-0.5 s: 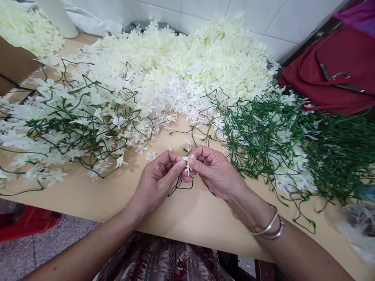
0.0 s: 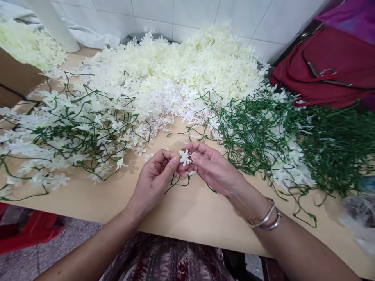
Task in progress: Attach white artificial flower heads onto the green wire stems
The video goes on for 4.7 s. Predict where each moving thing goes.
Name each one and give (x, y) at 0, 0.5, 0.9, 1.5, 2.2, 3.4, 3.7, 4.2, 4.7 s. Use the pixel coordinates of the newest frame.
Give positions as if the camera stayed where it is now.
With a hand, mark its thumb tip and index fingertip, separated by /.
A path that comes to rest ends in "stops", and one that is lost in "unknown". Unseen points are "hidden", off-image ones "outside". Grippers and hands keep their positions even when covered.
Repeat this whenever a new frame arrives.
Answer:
thin green wire stem: hidden hidden hidden (191, 158) (195, 156) (179, 146) hidden hidden hidden
white flower head: (148, 157) (148, 157) (148, 157) hidden hidden hidden (141, 149) (159, 152) (183, 155)
right hand: (191, 154)/(185, 149) (185, 160)/(187, 156) (186, 159)/(188, 154) (197, 148)/(196, 148) (204, 144)/(201, 147) (184, 162)/(176, 160) (189, 157)/(187, 160) (198, 150)/(194, 150) (190, 156)/(188, 156)

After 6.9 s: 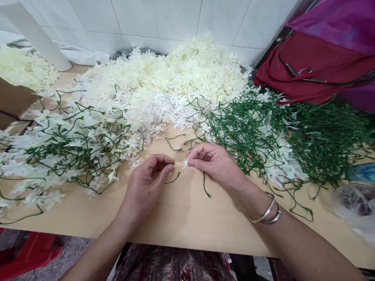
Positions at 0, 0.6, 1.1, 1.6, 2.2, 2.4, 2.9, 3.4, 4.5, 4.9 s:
forked green wire stem: (172, 176) (176, 181) (174, 185) (174, 177) (171, 178) (171, 179) (173, 180) (170, 180) (176, 181) (173, 183)
white flower head: (186, 164) (183, 169) (178, 172) (181, 168) (177, 169) (178, 170) (177, 173) (177, 168) (172, 164) (175, 167)
left hand: (172, 165)/(171, 164) (176, 170)/(175, 166) (173, 175)/(172, 176) (180, 173)/(176, 163) (172, 167)/(173, 174) (173, 167)/(174, 175) (173, 168)/(174, 178) (168, 164)/(170, 173) (170, 166)/(169, 157) (165, 162)/(171, 159)
right hand: (185, 163)/(189, 161) (182, 167)/(186, 166) (177, 170)/(183, 171) (177, 167)/(185, 165) (176, 166)/(182, 166) (176, 167)/(178, 164) (174, 171)/(180, 173) (175, 164)/(180, 161) (181, 163)/(175, 160) (181, 160)/(174, 156)

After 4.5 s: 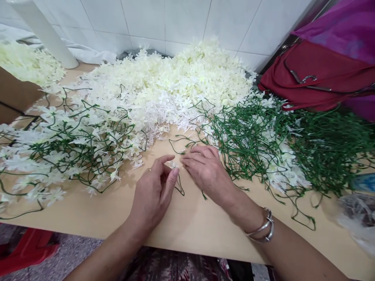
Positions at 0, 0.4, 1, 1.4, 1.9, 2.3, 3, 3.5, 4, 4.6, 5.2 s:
white flower head: (175, 165) (178, 168) (178, 168) (178, 168) (178, 168) (178, 168) (178, 168) (178, 168) (178, 168) (178, 168) (186, 176)
white flower head: hidden hidden hidden hidden (191, 141) (198, 146) (200, 146) (201, 147) (200, 145) (198, 147) (192, 154)
left hand: (173, 168)/(173, 159) (168, 163)/(174, 160) (189, 151)/(182, 148) (161, 128)/(163, 128) (192, 138)/(188, 141) (197, 149)/(194, 148) (197, 152)/(196, 151) (195, 151)/(195, 147) (191, 144)/(191, 142) (174, 167)/(164, 168) (174, 168)/(174, 171)
right hand: (184, 165)/(178, 162) (184, 162)/(177, 158) (193, 155)/(188, 154) (196, 152)/(192, 152) (200, 149)/(202, 153) (200, 149)/(203, 153) (201, 148)/(206, 153) (203, 147)/(204, 149) (203, 145)/(207, 148) (202, 148)/(206, 150) (194, 153)/(196, 152)

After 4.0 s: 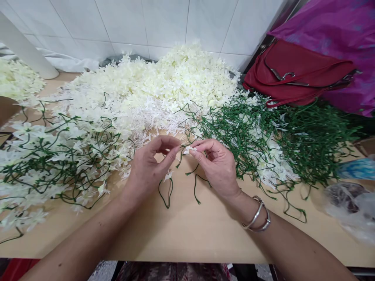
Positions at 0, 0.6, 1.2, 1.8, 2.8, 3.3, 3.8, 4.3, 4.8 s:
forked green wire stem: (166, 193) (166, 193) (167, 185) (168, 186) (166, 190) (166, 187) (166, 184) stops
white flower head: (169, 176) (169, 176) (177, 183) (180, 184) (176, 185) (177, 181) stops
white flower head: (187, 150) (186, 152) (181, 160) (176, 171) (171, 175) (171, 173) (173, 169) (172, 171) (170, 170)
left hand: (178, 150)/(179, 147) (163, 175)/(154, 176) (164, 175)/(165, 178) (168, 174)/(171, 175) (165, 177)/(167, 181) (167, 176)/(169, 179) (167, 173)/(169, 175) stops
right hand: (191, 150)/(195, 152) (191, 152)/(194, 154) (182, 159)/(185, 157) (175, 171)/(179, 171) (173, 175)/(174, 177) (172, 173)/(173, 176) (171, 170)/(175, 170) (171, 170)/(174, 171) (170, 171)/(172, 171)

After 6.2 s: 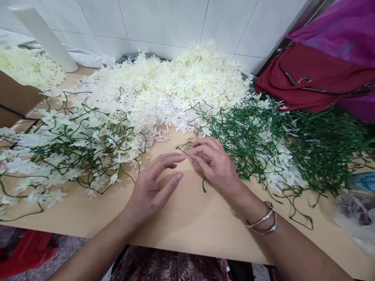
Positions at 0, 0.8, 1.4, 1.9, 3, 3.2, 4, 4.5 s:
forked green wire stem: (186, 149) (180, 170) (185, 186) stops
white flower head: hidden hidden hidden hidden (195, 136) (198, 143) (204, 148) (203, 164)
left hand: (180, 172)/(187, 159) (172, 161)/(176, 154) (183, 176)/(189, 174) (181, 168)/(190, 162) (184, 139)/(189, 138) (188, 145)/(193, 144) (206, 150)/(202, 148) (202, 165)/(192, 148)
right hand: (192, 156)/(190, 160) (202, 142)/(202, 138) (203, 144)/(210, 142) (197, 148)/(192, 146) (213, 135)/(203, 133) (211, 141)/(207, 138) (207, 149)/(207, 145) (207, 162)/(200, 163)

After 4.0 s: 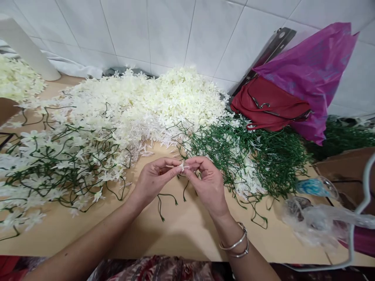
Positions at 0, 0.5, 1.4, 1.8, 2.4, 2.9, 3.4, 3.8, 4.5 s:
forked green wire stem: (165, 201) (165, 201) (169, 190) (166, 177) (166, 177) (164, 180) (164, 176) (166, 180) (163, 183)
white flower head: (182, 166) (180, 180) (194, 163) (179, 171) (175, 174) (173, 174) (175, 171) (175, 173) (173, 176)
left hand: (183, 169)/(181, 166) (178, 184)/(171, 168) (174, 181)/(175, 183) (164, 167)/(166, 166) (168, 172)/(170, 170) (168, 170)/(168, 172) (168, 168)/(171, 166) (168, 171)/(171, 173) (168, 172)/(170, 176)
right hand: (184, 168)/(185, 164) (183, 180)/(177, 182) (189, 164)/(190, 164) (177, 169)/(176, 169) (173, 172)/(173, 172) (171, 171)/(170, 172) (173, 167)/(174, 168) (173, 169)/(175, 171) (169, 170)/(172, 173)

